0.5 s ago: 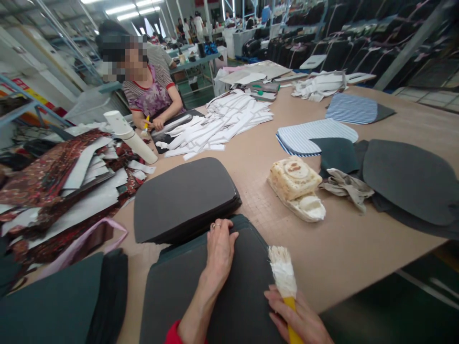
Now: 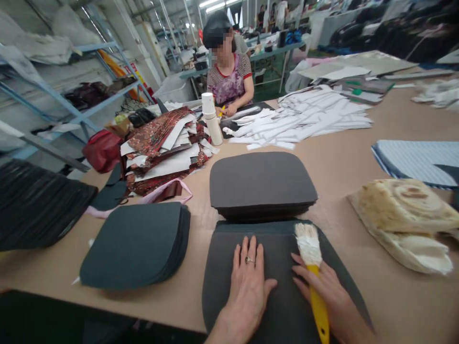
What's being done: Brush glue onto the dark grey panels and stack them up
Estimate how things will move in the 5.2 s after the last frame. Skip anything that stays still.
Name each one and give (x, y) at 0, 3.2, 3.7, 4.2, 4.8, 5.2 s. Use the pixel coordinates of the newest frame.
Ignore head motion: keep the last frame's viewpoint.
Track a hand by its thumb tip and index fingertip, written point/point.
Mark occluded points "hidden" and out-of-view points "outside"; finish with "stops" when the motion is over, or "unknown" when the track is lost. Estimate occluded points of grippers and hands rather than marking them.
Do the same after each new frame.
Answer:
yellow-handled glue brush: (314, 275) (333, 284) (295, 268) (332, 259) (320, 257) (298, 255)
dark grey panel: (280, 291) (263, 293) (263, 293) (269, 293) (274, 300) (281, 296)
left hand: (270, 282)/(262, 248) (213, 269)/(228, 249) (214, 265)/(233, 240) (227, 259)/(237, 236) (227, 257)/(220, 238) (276, 268)/(265, 242)
right hand: (303, 281)/(295, 272) (315, 285)/(306, 264) (278, 272)/(272, 264) (308, 260)/(310, 250) (303, 261)/(303, 251) (287, 261)/(283, 250)

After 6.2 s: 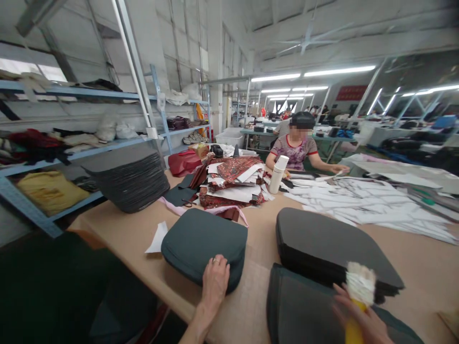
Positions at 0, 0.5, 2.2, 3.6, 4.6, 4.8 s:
yellow-handled glue brush: (357, 306) (245, 238) (440, 254) (307, 192) (417, 242) outside
dark green panel: (204, 242) (200, 242) (342, 310) stops
left hand: (224, 264)/(229, 265) (224, 262)/(230, 264) (360, 281)/(352, 257) (330, 256)/(333, 247) (318, 255)/(334, 245) (320, 253)/(333, 242)
right hand: (337, 307)/(332, 297) (231, 245)/(238, 230) (431, 246)/(404, 240) (302, 193)/(300, 194) (405, 237)/(399, 242) (435, 274)/(428, 273)

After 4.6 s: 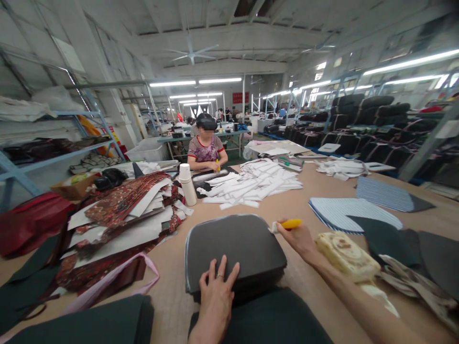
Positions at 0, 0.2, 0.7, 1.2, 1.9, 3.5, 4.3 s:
yellow-handled glue brush: (285, 226) (316, 274) (203, 285) (257, 271) (333, 251) hidden hidden
left hand: (226, 295)/(238, 267) (226, 293)/(235, 266) (181, 271)/(191, 250) (220, 294)/(223, 254) (211, 288)/(214, 257) (205, 284)/(209, 263) (151, 284)/(116, 247)
right hand: (278, 226)/(277, 230) (298, 265)/(295, 263) (192, 288)/(193, 287) unknown

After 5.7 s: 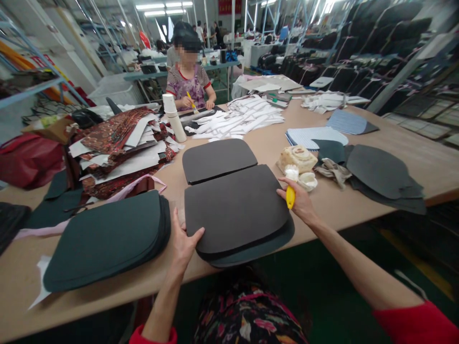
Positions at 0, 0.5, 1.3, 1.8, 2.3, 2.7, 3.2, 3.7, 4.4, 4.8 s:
yellow-handled glue brush: (291, 188) (298, 203) (296, 206) (290, 199) (291, 199) (286, 207) (286, 209) (290, 217) (292, 213) (292, 208)
dark grey panel: (235, 209) (240, 223) (242, 223) (236, 220) (236, 220) (241, 220) (240, 223) (241, 227) (245, 209) (255, 194)
left hand: (204, 226)/(176, 209) (207, 234)/(179, 216) (209, 234)/(186, 212) (206, 231)/(201, 217) (208, 230)/(201, 217) (206, 236)/(202, 220) (205, 239)/(200, 223) (204, 240)/(215, 232) (254, 194)/(257, 188) (263, 183)/(264, 182)
right hand: (276, 192)/(277, 181) (282, 211)/(285, 196) (282, 215)/(283, 198) (280, 208)/(278, 192) (282, 208)/(279, 193) (278, 214)/(273, 206) (274, 219)/(275, 209) (280, 220)/(277, 212) (284, 215)/(280, 207) (285, 213)/(282, 205)

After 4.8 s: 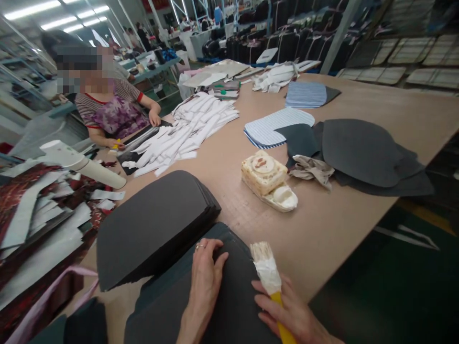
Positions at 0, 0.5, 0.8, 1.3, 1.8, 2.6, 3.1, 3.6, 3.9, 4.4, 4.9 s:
yellow-handled glue brush: (274, 294) (276, 282) (276, 279) (278, 281) (280, 288) (239, 286) (241, 297) (244, 298) (246, 291) (242, 298) (242, 292)
dark grey panel: (204, 306) (215, 288) (215, 287) (215, 291) (217, 300) outside outside outside outside outside outside
left hand: (222, 252)/(224, 248) (223, 245)/(224, 249) (223, 245)/(224, 248) (223, 245)/(225, 249) (225, 247)/(228, 250) (224, 313)/(209, 279) outside/(179, 309) outside outside outside outside
right hand: (267, 309)/(257, 300) (268, 302)/(260, 293) (269, 299)/(260, 290) (269, 305)/(258, 292) (271, 313)/(259, 300) (234, 293)/(223, 287) (234, 308)/(224, 292) (236, 310)/(227, 289) (239, 312)/(232, 282) (236, 318)/(229, 288) (239, 317)/(234, 288)

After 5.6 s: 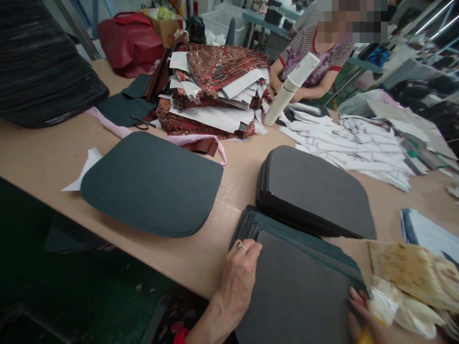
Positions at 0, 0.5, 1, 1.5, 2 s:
yellow-handled glue brush: (377, 317) (378, 317) (378, 318) (376, 324) (384, 325)
dark grey panel: (298, 296) (299, 297) (297, 298) (298, 303) (300, 313)
left hand: (254, 251)/(263, 251) (254, 249)/(265, 249) (256, 247)/(266, 250) (253, 248)/(262, 243) (254, 251)/(274, 238)
right hand: (345, 318)/(350, 298) (350, 320)/(352, 297) (347, 315)/(350, 298) (350, 321)/(349, 300) (355, 313)/(355, 299)

